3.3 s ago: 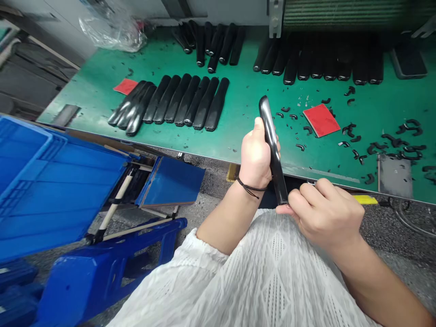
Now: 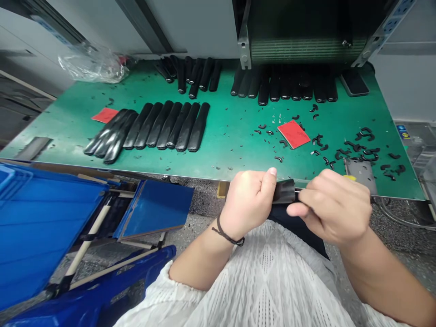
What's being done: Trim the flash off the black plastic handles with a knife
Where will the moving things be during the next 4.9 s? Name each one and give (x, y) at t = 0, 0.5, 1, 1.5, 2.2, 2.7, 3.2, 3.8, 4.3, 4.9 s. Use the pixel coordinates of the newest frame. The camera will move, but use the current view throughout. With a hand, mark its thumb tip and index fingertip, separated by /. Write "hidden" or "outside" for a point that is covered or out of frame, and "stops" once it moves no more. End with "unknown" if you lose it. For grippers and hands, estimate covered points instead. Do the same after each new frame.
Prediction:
yellow utility knife: (327, 186) (327, 193) (324, 195) (330, 190) (339, 183) (324, 139) (378, 36) (386, 100) (326, 185) (302, 202)
black plastic handle: (262, 192) (265, 192) (275, 224) (263, 228) (266, 229) (229, 143) (209, 127) stops
black plastic handle: hidden hidden hidden hidden hidden hidden outside (291, 165) (292, 188) (271, 165)
left hand: (275, 168)/(258, 197) (275, 170)/(259, 199) (293, 191)/(281, 206) (288, 192)/(282, 215) (280, 181)/(283, 204) (232, 114)/(231, 129) (216, 97)/(213, 97) (288, 132)/(313, 146) (292, 166)/(304, 181) (262, 177)/(275, 156)
right hand: (286, 209)/(304, 206) (281, 206)/(308, 202) (299, 194)/(309, 203) (294, 222)/(305, 199) (284, 208)/(306, 198) (304, 148)/(310, 134) (348, 36)/(351, 27) (328, 124)/(341, 106) (296, 180)/(301, 186) (283, 192)/(283, 201)

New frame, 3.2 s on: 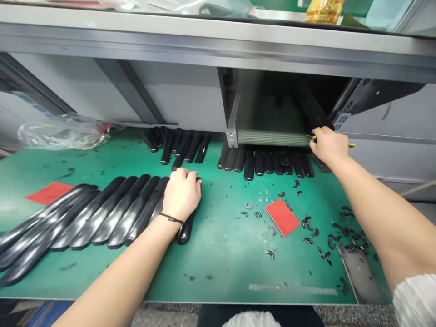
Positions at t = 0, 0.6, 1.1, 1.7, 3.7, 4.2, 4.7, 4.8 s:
yellow utility knife: (334, 142) (388, 282) outside outside (369, 308) outside outside outside
black plastic handle: (315, 114) outside outside outside hidden outside (254, 297) (247, 286)
left hand: (201, 180)/(197, 176) (287, 292)/(316, 295) outside outside/(273, 321) unknown
right hand: (312, 138)/(313, 132) (331, 287)/(339, 263) outside outside outside/(330, 303) outside outside outside

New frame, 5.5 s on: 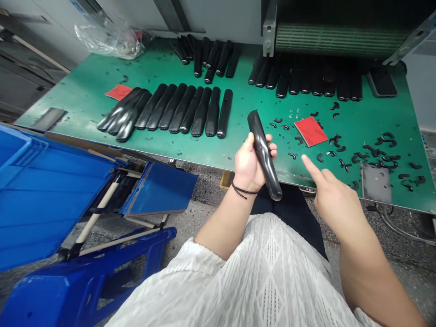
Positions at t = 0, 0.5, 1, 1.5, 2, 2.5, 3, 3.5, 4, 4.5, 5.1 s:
yellow utility knife: (317, 204) (317, 208) (333, 207) (355, 205) (369, 208) (379, 198) (387, 190) (357, 176) (355, 183) (330, 194) (315, 205)
black plastic handle: (264, 155) (277, 163) (273, 181) (276, 185) (290, 198) (284, 208) (287, 213) (281, 215) (284, 210) (283, 186) (268, 159)
left hand: (251, 133)/(263, 135) (270, 147)/(266, 137) (298, 186)/(279, 196) (301, 179)/(279, 196) (313, 193)/(298, 209) (304, 197)/(293, 212) (302, 186)/(304, 206) (295, 164)/(301, 191) (296, 154)/(297, 183) (283, 133)/(291, 161) (256, 107)/(270, 127)
right hand: (322, 185)/(307, 161) (289, 207)/(297, 208) (294, 244)/(298, 209) (288, 235)/(312, 216) (326, 221)/(332, 219) (314, 218)/(328, 201) (305, 201)/(330, 199) (303, 200)/(320, 178) (293, 193)/(318, 188) (281, 206)/(301, 203) (267, 225)/(290, 217)

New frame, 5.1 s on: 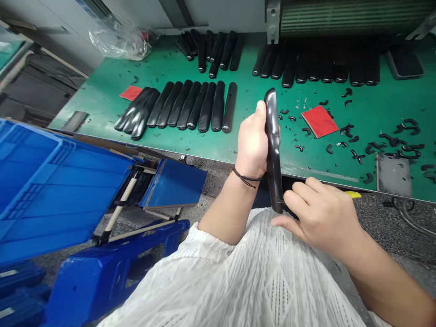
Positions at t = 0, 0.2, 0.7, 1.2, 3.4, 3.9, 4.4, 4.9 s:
yellow utility knife: (324, 197) (334, 199) (335, 161) (314, 140) hidden (372, 130) (342, 164) (373, 108)
black plastic handle: (274, 151) (267, 149) (257, 144) (269, 112) (232, 110) stops
black plastic handle: hidden hidden hidden hidden (325, 136) (308, 136) (296, 123) (305, 120)
left hand: (259, 96)/(275, 117) (243, 97)/(261, 118) (231, 107)/(244, 119) (238, 85)/(252, 100) (340, 81)/(351, 105) (298, 95)/(314, 100) (280, 90)/(297, 88) (326, 79)/(316, 80)
right hand: (272, 217)/(297, 209) (278, 205)/(302, 206) (321, 175)/(326, 157) (290, 145)/(304, 150) unknown

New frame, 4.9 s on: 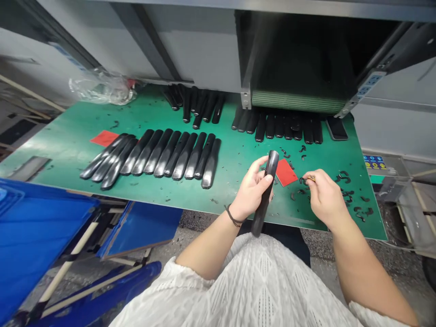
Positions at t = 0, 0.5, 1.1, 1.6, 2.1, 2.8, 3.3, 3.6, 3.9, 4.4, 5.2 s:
yellow utility knife: (310, 180) (335, 170) (317, 187) (304, 199) (294, 211) (288, 217) hidden hidden hidden (324, 212) (334, 208)
black plastic handle: (265, 193) (276, 211) (279, 205) (272, 190) (263, 176) (260, 177) (256, 190) (259, 193) (261, 194) (265, 196) (285, 215)
left hand: (274, 173)/(272, 161) (284, 190)/(293, 173) (286, 179)/(290, 164) (273, 162)/(279, 151) (259, 151)/(266, 142) (249, 151)/(249, 149) (264, 188)/(261, 197) (269, 193)/(262, 200) (274, 194)/(264, 203) (274, 189)/(268, 203) (282, 211)/(280, 220)
right hand: (307, 181)/(302, 176) (290, 194)/(311, 179) (286, 192)/(303, 192) (267, 210)/(285, 206) (259, 227)/(280, 220) (269, 214)/(274, 213) (303, 204)/(288, 185) (273, 236)/(283, 215) (269, 231)/(292, 223) (271, 231)/(295, 219) (300, 226)/(308, 206)

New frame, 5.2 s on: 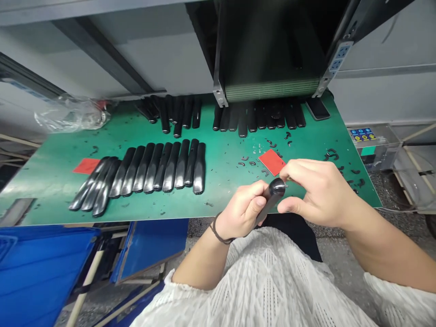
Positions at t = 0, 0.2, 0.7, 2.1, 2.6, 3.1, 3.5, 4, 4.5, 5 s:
yellow utility knife: (314, 185) (316, 183) (321, 178) (290, 208) (296, 210) (293, 175) (276, 198) (277, 202) (279, 206) (298, 211)
black plastic handle: (268, 202) (270, 201) (266, 213) (244, 179) (238, 182) (241, 192) (250, 205) (251, 205) (240, 194) (261, 194)
left hand: (263, 198)/(266, 208) (264, 196)/(268, 206) (265, 189)/(274, 200) (223, 145)/(241, 165) (210, 154)/(226, 168) (232, 177)/(248, 190) (241, 196)/(254, 211) (242, 198)/(255, 209) (218, 166)/(236, 179) (247, 174)/(230, 157)
right hand: (278, 208)/(290, 189) (272, 196)/(294, 191) (270, 192)/(296, 192) (251, 235)/(275, 222) (257, 222)/(279, 226) (304, 183)/(281, 162) (255, 233)/(267, 204) (255, 220)/(279, 215) (263, 209)/(264, 201) (279, 203)/(283, 212)

